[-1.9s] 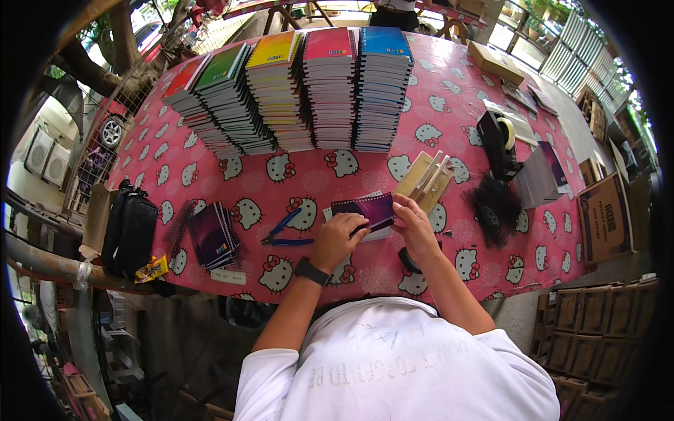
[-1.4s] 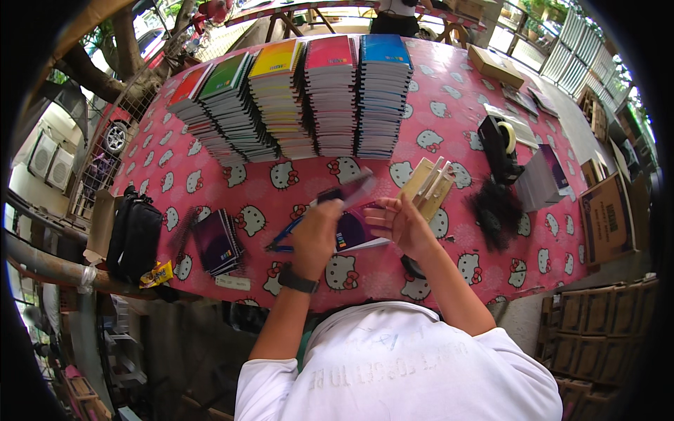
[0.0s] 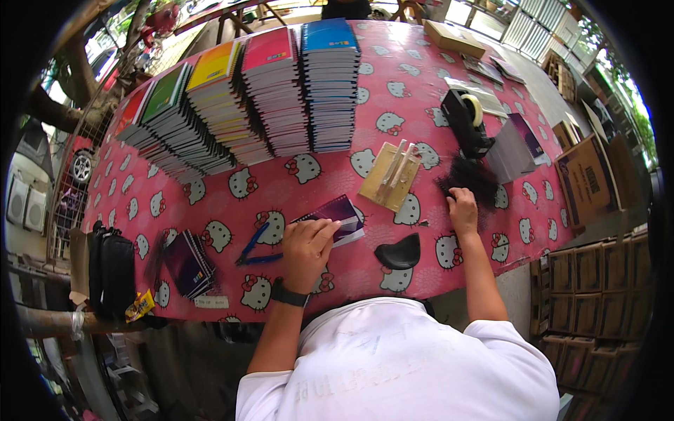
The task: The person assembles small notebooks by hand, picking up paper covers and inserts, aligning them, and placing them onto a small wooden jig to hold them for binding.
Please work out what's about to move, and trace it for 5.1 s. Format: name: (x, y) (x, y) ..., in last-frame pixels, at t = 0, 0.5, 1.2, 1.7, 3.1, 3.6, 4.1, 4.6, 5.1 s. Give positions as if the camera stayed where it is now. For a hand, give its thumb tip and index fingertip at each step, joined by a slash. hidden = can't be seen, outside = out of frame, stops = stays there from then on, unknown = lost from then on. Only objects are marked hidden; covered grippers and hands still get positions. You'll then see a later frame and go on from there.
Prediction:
small purple notebook: (335, 224) (338, 232) (337, 236) (337, 234) (338, 236) (325, 240) (318, 237) (307, 238) (328, 238)
curved black rubber pad: (399, 253) (399, 253) (399, 253) (399, 253) (400, 242) (357, 238) (349, 220) (337, 231) (331, 219)
black spiral binding coil: (447, 189) (384, 220) (376, 232) (372, 226) (373, 240) (351, 245) (358, 248) (350, 250) (350, 237)
left hand: (331, 233)/(337, 222) (340, 236)/(338, 226) (345, 241)/(341, 232) (340, 237)/(340, 227) (345, 242)/(344, 231) (332, 247)/(328, 235) (336, 246)/(324, 217) (320, 240)/(295, 214) (324, 244)/(304, 227)
right hand: (449, 197)/(452, 189) (391, 226)/(380, 215) (383, 237)/(370, 230) (380, 231)/(365, 223) (401, 251)/(406, 227) (379, 242)/(361, 230) (364, 239)/(351, 224) (346, 237)/(336, 225) (333, 229)/(327, 217)

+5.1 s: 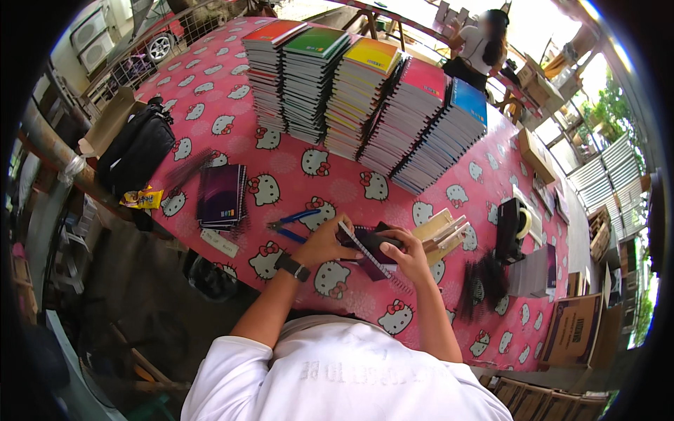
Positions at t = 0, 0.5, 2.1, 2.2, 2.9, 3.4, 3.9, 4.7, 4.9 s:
small purple notebook: (363, 256) (364, 256) (342, 243) (342, 242) (344, 249) (339, 250) (225, 175) (217, 196) (217, 196)
curved black rubber pad: (383, 243) (375, 239) (394, 300) stops
black spiral binding coil: (381, 266) (373, 262) (363, 246) (363, 245) (367, 254) (368, 256) (244, 175) hidden hidden
left hand: (356, 259)/(349, 234) (358, 257)/(349, 233) (355, 253)/(347, 242) (354, 253)/(345, 242) (354, 259)/(346, 250) (349, 258)/(345, 247) (209, 161)/(204, 156) (359, 269)/(368, 248) (359, 267)/(364, 249)
right hand: (382, 252)/(376, 239) (380, 247)/(370, 234) (359, 248)/(362, 238) (358, 248)/(362, 237) (353, 261)/(368, 226) (356, 256)/(368, 224) (397, 241)/(414, 212) (400, 285)/(419, 267) (396, 279)/(407, 264)

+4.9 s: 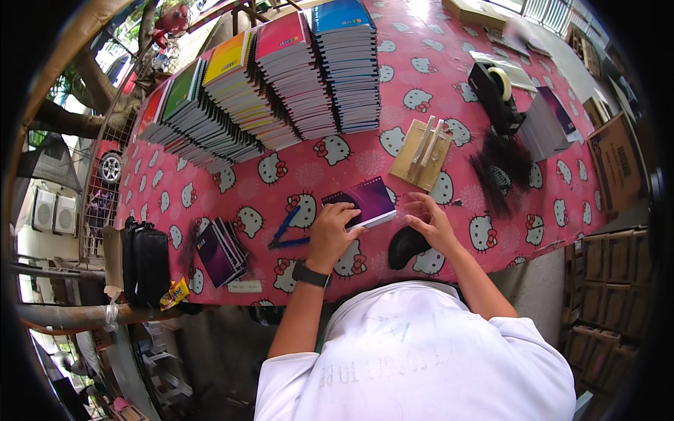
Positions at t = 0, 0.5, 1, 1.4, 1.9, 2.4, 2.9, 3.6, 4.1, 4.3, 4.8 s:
small purple notebook: (361, 203) (357, 199) (348, 188) (342, 205) (360, 205) (362, 206) (364, 205) stops
black spiral binding coil: hidden hidden hidden hidden (477, 171) (478, 184) (450, 190) (404, 201) stops
left hand: (364, 230)/(357, 211) (355, 221)/(355, 207) (342, 221)/(349, 204) (335, 213)/(310, 189) (362, 213)/(369, 202) (367, 211)/(367, 201) (368, 212)/(369, 200) (370, 214)/(371, 205) (371, 214)/(372, 207) (372, 216)/(372, 208) (380, 213)/(376, 198)
right hand: (406, 218)/(410, 196) (414, 204)/(415, 189) (370, 186)/(371, 156) (360, 199)/(361, 170) (476, 169)/(481, 159) (471, 167)/(464, 150) (385, 198)/(377, 177) (406, 208)/(396, 199) (409, 206)/(401, 198) (407, 205)/(402, 198) (402, 201)/(387, 181)

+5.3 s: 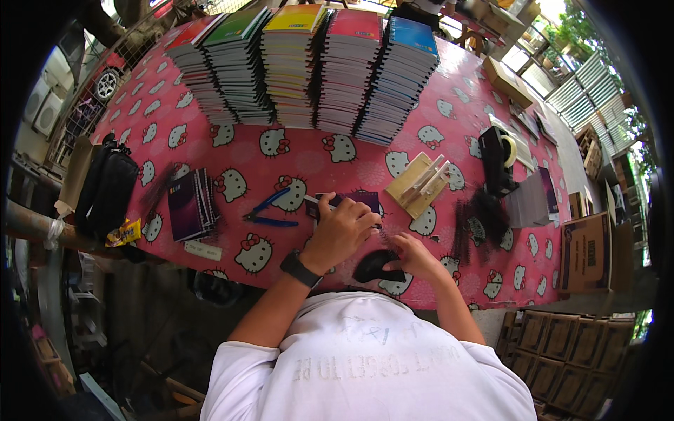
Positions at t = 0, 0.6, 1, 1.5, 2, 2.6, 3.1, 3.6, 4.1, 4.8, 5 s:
small purple notebook: (349, 214) (349, 216) (343, 221) (343, 208) (344, 211) (348, 209) (347, 209) (342, 202) (330, 217) (337, 222) (339, 222)
curved black rubber pad: (377, 265) (414, 240) (425, 230) (426, 209) (359, 252) (359, 252) (359, 252) (353, 253) (421, 232) (393, 216) (383, 208)
black spiral binding coil: (385, 240) (391, 235) (398, 238) (410, 235) (412, 241) (374, 214) (372, 213) (376, 210) (376, 246) (373, 244) (379, 248)
left hand: (372, 232)/(376, 223) (372, 231)/(373, 225) (350, 230)/(348, 221) (345, 215)/(345, 205) (349, 218)/(348, 210) (356, 216)/(350, 207) (355, 216)/(348, 205) (351, 208)/(344, 201) (338, 227)/(337, 216) (343, 234)/(339, 223) (344, 233)/(341, 222)
right hand: (387, 268)/(386, 243) (422, 258)/(422, 242) (423, 248)/(426, 229) (456, 213)/(418, 203) (399, 245)/(404, 239) (371, 218)/(368, 194) (367, 215)/(361, 189) (368, 275)/(361, 257) (413, 259)/(420, 245) (406, 248)/(379, 229) (383, 230)/(372, 214)

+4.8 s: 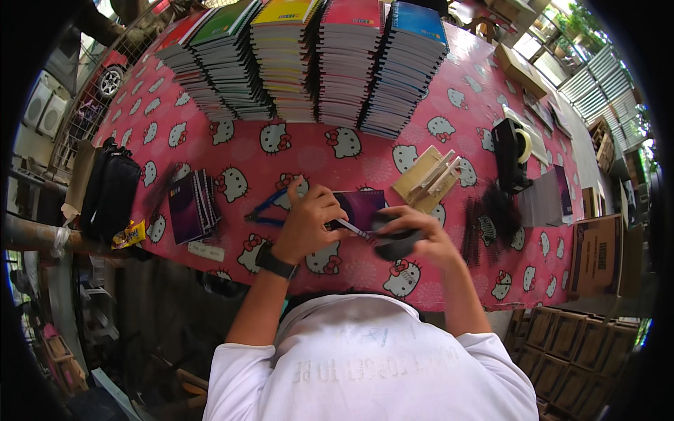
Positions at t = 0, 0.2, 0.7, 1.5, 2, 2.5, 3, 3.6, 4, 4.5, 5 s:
small purple notebook: (341, 222) (344, 221) (328, 207) (333, 210) (338, 224) (340, 230) (305, 230) (179, 199) (190, 200) stops
curved black rubber pad: (394, 236) (385, 221) (369, 216) (338, 209) (349, 209) (349, 209) (349, 209) (349, 209) (358, 211) (407, 268) (407, 268)
black spiral binding coil: (379, 245) (385, 250) (379, 245) (369, 234) (351, 218) (370, 226) (338, 219) hidden hidden hidden hidden
left hand: (348, 234)/(343, 224) (349, 233)/(346, 222) (351, 224)/(324, 175) (345, 225)/(326, 200) (333, 213)/(319, 192) (355, 229)/(342, 219) (332, 227)/(320, 212) (184, 221)/(169, 216) (209, 219)/(188, 209) (326, 221)/(321, 198) (352, 233)/(357, 213)
right hand: (412, 256)/(385, 231) (388, 234)/(378, 214) (389, 230)/(371, 211) (345, 217)/(347, 194) (359, 211)/(370, 181) (350, 229)/(360, 212) (331, 231)/(329, 199) (400, 221)/(403, 198) (370, 200)/(377, 179) (414, 244)/(414, 229) (402, 246)/(400, 237)

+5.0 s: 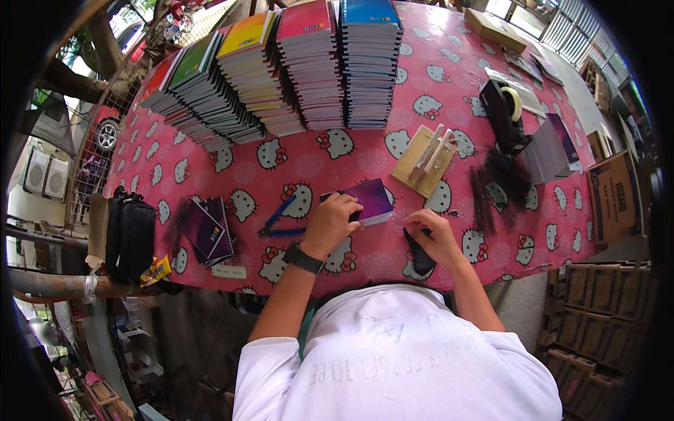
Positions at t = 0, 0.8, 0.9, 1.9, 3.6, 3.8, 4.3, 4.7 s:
small purple notebook: (363, 202) (337, 165) (342, 166) (358, 203) (360, 207) (353, 213) (334, 254) (323, 228)
curved black rubber pad: (419, 254) (419, 254) (419, 254) (419, 254) (419, 254) (419, 254) (395, 257) (376, 260)
black spiral binding coil: hidden hidden hidden (466, 181) (412, 220) (407, 222) (370, 242) (401, 162)
left hand: (360, 228)/(361, 208) (333, 191)/(334, 175) (330, 193)/(333, 176) (353, 212)/(363, 201) (385, 218)/(384, 206) (381, 224)/(378, 216) (350, 234)/(349, 221) (325, 214)/(323, 206)
right hand: (412, 230)/(407, 222) (396, 189)/(385, 194) (396, 180)/(383, 183) (447, 173)/(454, 163) (415, 218)/(407, 199) (422, 235)/(416, 219) (389, 232)/(379, 214) (376, 254)/(373, 231)

